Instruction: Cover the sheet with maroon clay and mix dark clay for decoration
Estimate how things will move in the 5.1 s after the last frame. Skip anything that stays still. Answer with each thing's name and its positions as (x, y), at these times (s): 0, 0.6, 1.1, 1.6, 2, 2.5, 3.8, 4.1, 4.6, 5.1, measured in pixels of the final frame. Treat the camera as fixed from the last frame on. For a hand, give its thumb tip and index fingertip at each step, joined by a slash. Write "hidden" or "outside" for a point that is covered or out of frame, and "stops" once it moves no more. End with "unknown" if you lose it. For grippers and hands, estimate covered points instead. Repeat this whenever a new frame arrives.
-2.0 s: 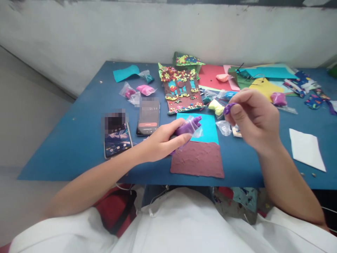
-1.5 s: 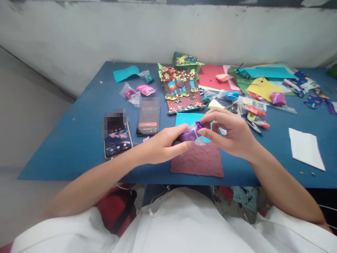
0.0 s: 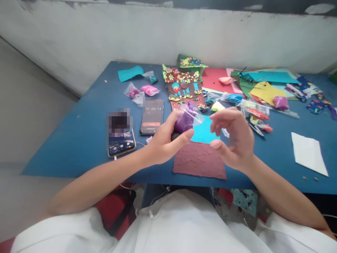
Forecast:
clear bag of purple clay: (187, 119) (194, 133) (187, 128) (190, 127) (189, 137) (188, 145) (185, 145) (183, 143) (178, 101) (146, 80)
lump of black and purple clay: (176, 138) (183, 144) (179, 139) (181, 139) (164, 138) (168, 138) (166, 141) (165, 137) (144, 117) (131, 111)
left hand: (196, 132)/(188, 128) (198, 144)/(192, 137) (190, 136)/(189, 128) (196, 138)/(190, 128) (186, 119)/(178, 136) (190, 135)/(191, 138) (192, 139)/(190, 141) (190, 135)/(189, 139) (145, 75)/(157, 103) (135, 77)/(132, 92)
right hand: (205, 145)/(205, 119) (196, 145)/(193, 140) (198, 144)/(190, 136) (200, 129)/(203, 124) (198, 132)/(202, 132) (196, 134)/(195, 139) (198, 140)/(203, 148) (192, 146)/(191, 138) (172, 98)/(180, 104) (141, 76)/(146, 73)

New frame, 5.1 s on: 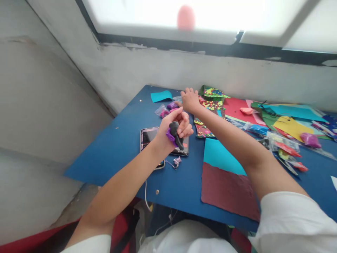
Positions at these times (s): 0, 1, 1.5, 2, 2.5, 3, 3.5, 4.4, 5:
lump of black and purple clay: (175, 134) (218, 162) (233, 161) (237, 167) (235, 164) (235, 173) (234, 171) (234, 174) (229, 157)
left hand: (180, 107)/(184, 121) (230, 135)/(226, 142) (251, 169)/(233, 166) (243, 164)/(238, 166) (243, 165)/(238, 161) (235, 163)/(231, 170) (237, 162)/(235, 167) (237, 166)/(238, 172) (233, 151)/(228, 150)
right hand: (175, 102)/(178, 99) (234, 181)/(228, 171) (237, 167)/(242, 175) (247, 161)/(236, 163) (243, 160)/(241, 170) (242, 164)/(236, 168) (242, 165)/(243, 175) (241, 167)/(250, 179) (238, 163)/(232, 172)

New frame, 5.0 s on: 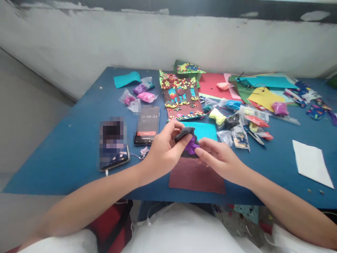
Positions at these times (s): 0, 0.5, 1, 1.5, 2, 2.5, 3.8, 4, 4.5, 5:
lump of black and purple clay: (189, 141) (192, 142) (198, 138) (197, 139) (197, 142) (198, 145) (199, 162) (206, 162) (199, 150) (197, 157)
left hand: (191, 135)/(187, 134) (193, 137)/(197, 136) (189, 138)/(191, 131) (189, 143)/(199, 132) (192, 149)/(203, 132) (196, 150)/(201, 131) (198, 146)/(203, 148) (211, 159)/(211, 149) (201, 148)/(203, 143) (197, 148)/(202, 149)
right hand: (195, 148)/(195, 156) (204, 141)/(202, 142) (208, 141)/(202, 134) (203, 145)/(198, 129) (200, 150)/(194, 134) (204, 150)/(197, 139) (210, 158)/(199, 158) (214, 156)/(204, 153) (206, 148)/(202, 141) (202, 150)/(203, 150)

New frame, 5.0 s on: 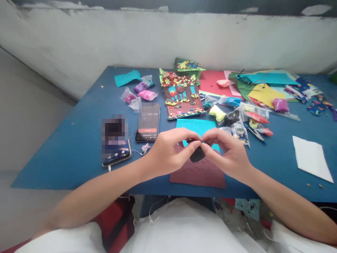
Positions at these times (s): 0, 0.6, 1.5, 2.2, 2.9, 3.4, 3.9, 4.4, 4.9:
lump of black and purple clay: (196, 151) (201, 147) (200, 142) (198, 137) (197, 142) (199, 148) (196, 142) (196, 143) (193, 143)
left hand: (197, 142)/(201, 144) (203, 145)/(201, 143) (204, 153)/(202, 134) (204, 138)/(204, 141) (210, 147)/(202, 146) (205, 152)/(201, 153) (206, 140)/(202, 148) (207, 136)/(203, 138) (199, 131)/(198, 139)
right hand: (201, 144)/(202, 144) (202, 138)/(206, 143) (204, 135)/(194, 130) (205, 133)/(202, 138) (202, 136)/(199, 138) (195, 144)/(190, 135) (204, 141)/(194, 120) (189, 163)/(202, 118) (189, 156)/(197, 124)

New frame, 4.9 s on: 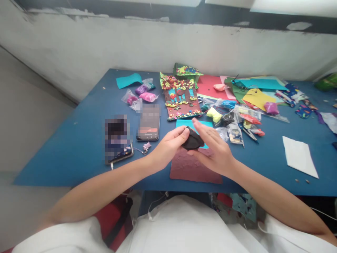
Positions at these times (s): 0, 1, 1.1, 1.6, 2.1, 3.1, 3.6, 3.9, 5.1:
lump of black and purple clay: (193, 140) (197, 141) (197, 141) (195, 141) (197, 143) (193, 145) (205, 122) (195, 141) (195, 146)
left hand: (198, 128)/(197, 136) (205, 150)/(202, 125) (205, 147)/(205, 128) (203, 139)/(197, 144) (202, 143)/(198, 145) (201, 148)/(188, 153) (196, 126)/(189, 138) (199, 127)/(199, 142) (209, 156)/(198, 155)
right hand: (189, 152)/(196, 121) (193, 149)/(193, 122) (192, 150)/(190, 123) (195, 145)/(187, 132) (201, 143)/(191, 142) (195, 148)/(191, 145) (217, 115)/(215, 110) (192, 149)/(182, 130) (196, 146)/(185, 137)

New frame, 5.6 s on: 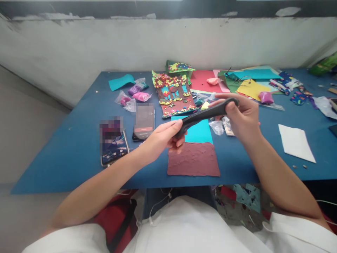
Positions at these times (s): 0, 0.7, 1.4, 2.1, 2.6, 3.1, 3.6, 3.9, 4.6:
lump of black and purple clay: (205, 115) (200, 124) (190, 143) (188, 126) (188, 140) (201, 115) (189, 138) (193, 132) (188, 156)
left hand: (191, 120)/(184, 136) (200, 128)/(183, 143) (205, 149)/(187, 155) (190, 115)/(188, 139) (202, 141)/(190, 150) (193, 120)/(180, 137) (201, 135)/(189, 148) (197, 130)/(187, 138) (209, 164)/(199, 163)
right hand: (227, 103)/(211, 98) (204, 117)/(202, 123) (190, 142)/(180, 136) (196, 133)/(193, 115) (183, 155)/(179, 124) (216, 107)/(213, 102) (187, 141)/(180, 134) (194, 128)/(192, 128) (180, 160)/(171, 144)

